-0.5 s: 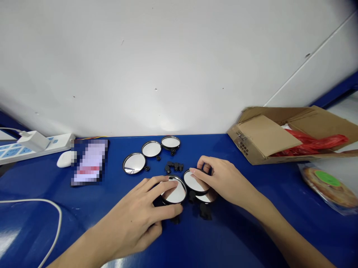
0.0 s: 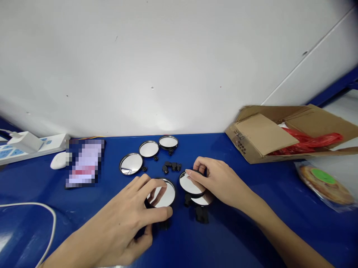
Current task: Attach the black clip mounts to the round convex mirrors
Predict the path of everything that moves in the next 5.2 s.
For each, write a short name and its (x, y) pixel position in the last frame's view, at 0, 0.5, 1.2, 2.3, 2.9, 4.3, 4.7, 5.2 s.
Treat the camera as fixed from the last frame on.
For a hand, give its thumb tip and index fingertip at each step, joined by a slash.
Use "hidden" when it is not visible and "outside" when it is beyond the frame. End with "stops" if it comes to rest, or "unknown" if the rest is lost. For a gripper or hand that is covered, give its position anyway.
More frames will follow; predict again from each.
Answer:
round convex mirror with black rim: (192, 183) (192, 190) (182, 177) (183, 174) (184, 175) (156, 200) (149, 181) (148, 192)
left hand: (144, 221)/(172, 219) (148, 223)/(175, 224) (147, 224)/(178, 224) (149, 222)/(178, 224) (148, 223)/(178, 224) (162, 197)/(163, 188) (153, 178)/(146, 180) (152, 195)/(158, 168)
right hand: (188, 169)/(199, 175) (186, 171)/(195, 178) (182, 190)/(185, 192) (183, 193)/(186, 194) (185, 194)/(181, 169) (165, 222)/(159, 190) (174, 186)/(172, 185) (168, 196)/(168, 195)

